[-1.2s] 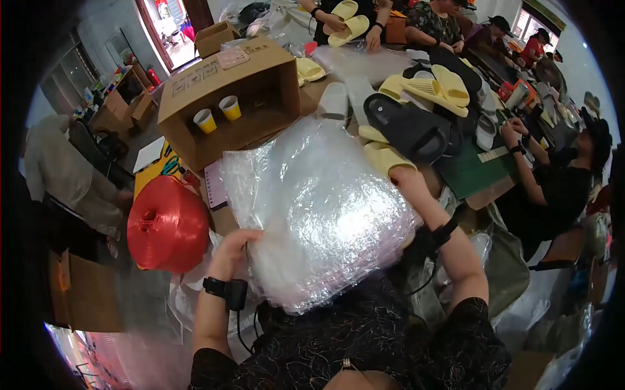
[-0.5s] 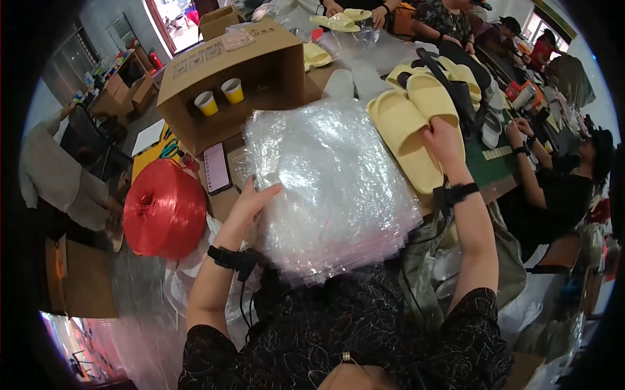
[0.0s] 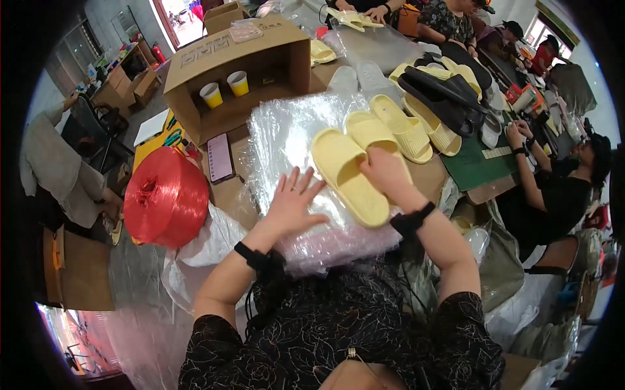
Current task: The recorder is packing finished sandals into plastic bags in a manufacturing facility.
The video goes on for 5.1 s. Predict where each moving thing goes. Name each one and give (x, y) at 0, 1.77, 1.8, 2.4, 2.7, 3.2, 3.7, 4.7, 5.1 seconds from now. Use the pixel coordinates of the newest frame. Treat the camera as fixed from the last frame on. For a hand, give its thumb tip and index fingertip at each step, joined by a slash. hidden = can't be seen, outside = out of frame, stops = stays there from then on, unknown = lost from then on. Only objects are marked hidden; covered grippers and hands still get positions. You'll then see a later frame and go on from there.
stack of clear plastic bags: (311, 180) (311, 180) (311, 180) (311, 180) (311, 180) (326, 176) (323, 184) (311, 188) (312, 182)
pair of yellow sandals: (363, 168) (378, 237) (380, 235) (344, 163) (333, 156) (337, 159) (341, 169) (314, 172) (316, 165)
clear plastic bag: (311, 175) (324, 161) (325, 160) (337, 163) (330, 169) (334, 169) (336, 178) (313, 179) (314, 172)
left hand: (327, 215)/(320, 177) (329, 180)/(335, 173) (331, 179)/(338, 172) (349, 214)/(363, 201) (274, 189)/(270, 169) (258, 179)/(254, 168) (268, 232)/(270, 231) (257, 222)/(251, 202) (253, 210)/(232, 182)
right hand: (367, 158)/(374, 158) (386, 245)/(385, 229) (387, 244)/(388, 230) (343, 166)/(352, 160) (350, 197)/(353, 174) (401, 161)/(402, 165) (394, 171)/(389, 173) (364, 174)/(368, 168) (385, 165)/(397, 146)

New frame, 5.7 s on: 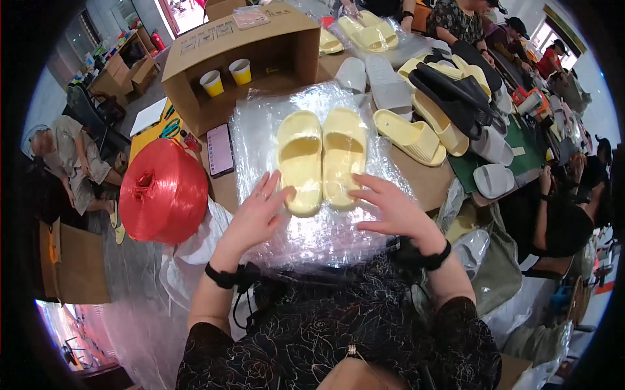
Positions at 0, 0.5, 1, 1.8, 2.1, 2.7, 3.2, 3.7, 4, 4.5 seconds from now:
pair of yellow sandals: (322, 159) (316, 147) (316, 147) (323, 148) (325, 157) (325, 150) (325, 151) (329, 151) (331, 151) (450, 204)
clear plastic bag: (322, 171) (319, 167) (319, 167) (324, 160) (325, 156) (325, 150) (325, 150) (327, 148) (329, 148) (449, 204)
left hand: (277, 213)/(289, 185) (275, 203)/(278, 173) (276, 241)/(287, 218) (282, 220)/(285, 215) (277, 191)/(278, 187) (304, 209)/(315, 187) (288, 205)/(306, 193) (295, 204)/(306, 185) (298, 208)/(287, 176) (288, 204)/(290, 180)
right hand: (362, 217)/(355, 190) (414, 196)/(405, 179) (392, 197)/(390, 191) (405, 183)/(398, 177) (396, 176)/(393, 171) (358, 195)/(352, 184) (358, 179)/(357, 170) (317, 147)/(337, 147) (329, 143)/(339, 145) (459, 211)/(459, 216)

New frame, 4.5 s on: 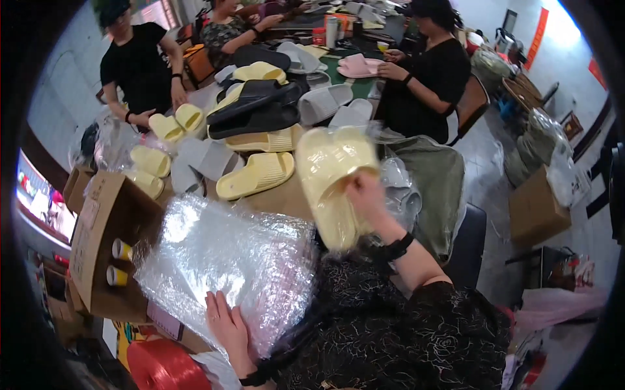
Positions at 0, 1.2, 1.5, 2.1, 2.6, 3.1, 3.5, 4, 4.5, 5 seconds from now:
pair of yellow sandals: (338, 183) (364, 184) stops
pair of gray sandals: (337, 109) (337, 109) (343, 114) (354, 119) (211, 255) (225, 257) (227, 257) (270, 205) (293, 280) (286, 261)
clear plastic bag: (338, 183) (364, 184) stops
clear plastic bag: hidden hidden hidden hidden hidden hidden hidden (220, 283) (213, 274) (216, 270)
left hand: (235, 309)/(219, 294) (238, 314)/(222, 298) (241, 313)/(223, 298) (245, 309)/(225, 297) (255, 309)/(226, 293) (276, 313)/(244, 294) (276, 314)/(245, 295) (250, 307)/(242, 292) (239, 285)/(232, 274) (250, 293)/(238, 280)
right hand: (346, 184)/(352, 185) (377, 162)/(374, 161) (350, 118)/(356, 107) (370, 115)/(364, 113) (232, 221)/(226, 224) (231, 246)/(235, 236) (236, 244)/(248, 234) (284, 193)/(281, 191) (325, 264)/(310, 257) (311, 247)/(301, 243)

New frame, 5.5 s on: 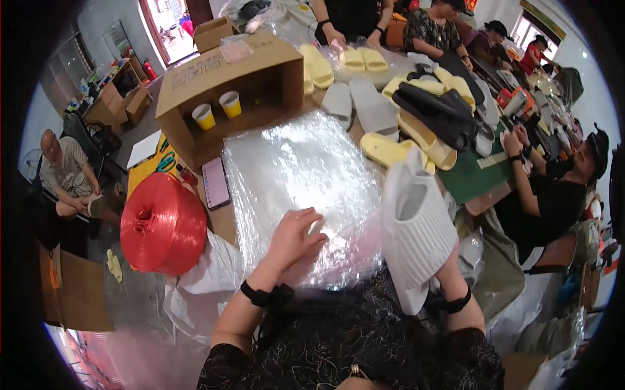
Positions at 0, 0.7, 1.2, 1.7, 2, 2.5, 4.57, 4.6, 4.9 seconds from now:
pair of gray sandals: (416, 226) (368, 260) (321, 194) (317, 179) (315, 177) (316, 170) stops
clear plastic bag: (307, 195) (303, 189) (307, 194) (315, 186) (312, 185) (312, 182) (315, 179) (315, 177) (314, 172)
left hand: (322, 234)/(320, 217) (322, 229)/(329, 215) (321, 244)/(337, 229) (295, 250)/(289, 216) (288, 239)/(289, 211) (260, 243)/(267, 215) (302, 234)/(304, 209) stops
right hand: (425, 240)/(431, 216) (378, 264)/(384, 256) (322, 196)/(329, 196) (329, 223)/(334, 197) (340, 240)/(336, 220) (331, 229)/(330, 205) (377, 194)/(382, 195) (378, 193)/(385, 189) (316, 230)/(313, 207)

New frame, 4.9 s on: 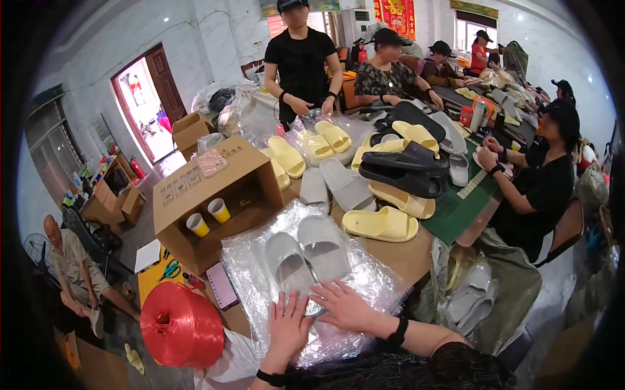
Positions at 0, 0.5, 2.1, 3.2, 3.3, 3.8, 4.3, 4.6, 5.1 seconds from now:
pair of gray sandals: (308, 259) (308, 259) (375, 275) (483, 285) (484, 283) (472, 288) stops
pair of gray sandals: (347, 186) (347, 186) (347, 186) (347, 186) (347, 186) (347, 186) (344, 178) (336, 171) (335, 160)
pair of light gray sandals: (313, 188) (313, 188) (313, 188) (313, 188) (313, 188) (313, 188) (313, 188) (313, 188) (353, 195)
clear plastic bag: (308, 263) (308, 266) (373, 274) (483, 285) (484, 283) (472, 288) stops
left hand: (311, 318)/(306, 297) (311, 319)/(306, 298) (313, 324)/(283, 295) (323, 319)/(294, 294) (323, 321)/(295, 296) (322, 322)/(293, 297) (325, 323)/(296, 298) (327, 324)/(298, 299) (329, 315)/(301, 291)
right hand: (322, 313)/(314, 294) (365, 285)/(366, 262) (387, 273)/(391, 269) (451, 278)/(453, 273) (457, 273)/(457, 270) (376, 221)/(374, 211) (342, 200)/(334, 181) (335, 191)/(328, 179) (352, 163)/(346, 148)

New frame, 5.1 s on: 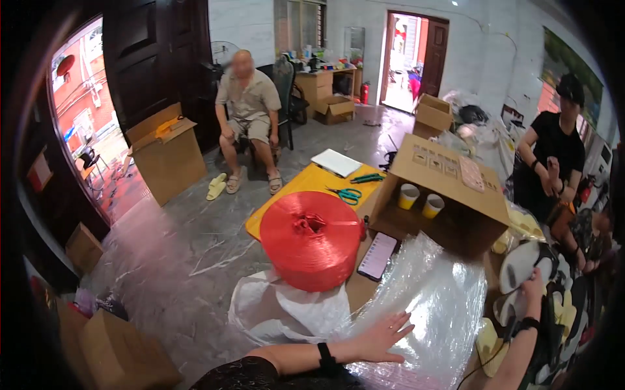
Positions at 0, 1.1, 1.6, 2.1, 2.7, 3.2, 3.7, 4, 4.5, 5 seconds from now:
pair of gray sandals: (522, 268) (599, 237) (549, 286) (575, 271) (454, 328) (442, 331) (450, 329) (481, 349) outside outside
pair of light gray sandals: (508, 307) (541, 299) (502, 303) (511, 311) stops
left hand: (402, 358)/(413, 324) (403, 358)/(413, 325) (395, 358)/(405, 323) (396, 357)/(406, 322) (398, 352)/(408, 321) (399, 355)/(408, 323) (388, 359)/(401, 321) (387, 361)/(402, 322) (391, 372)/(412, 355) (417, 343)/(424, 339)

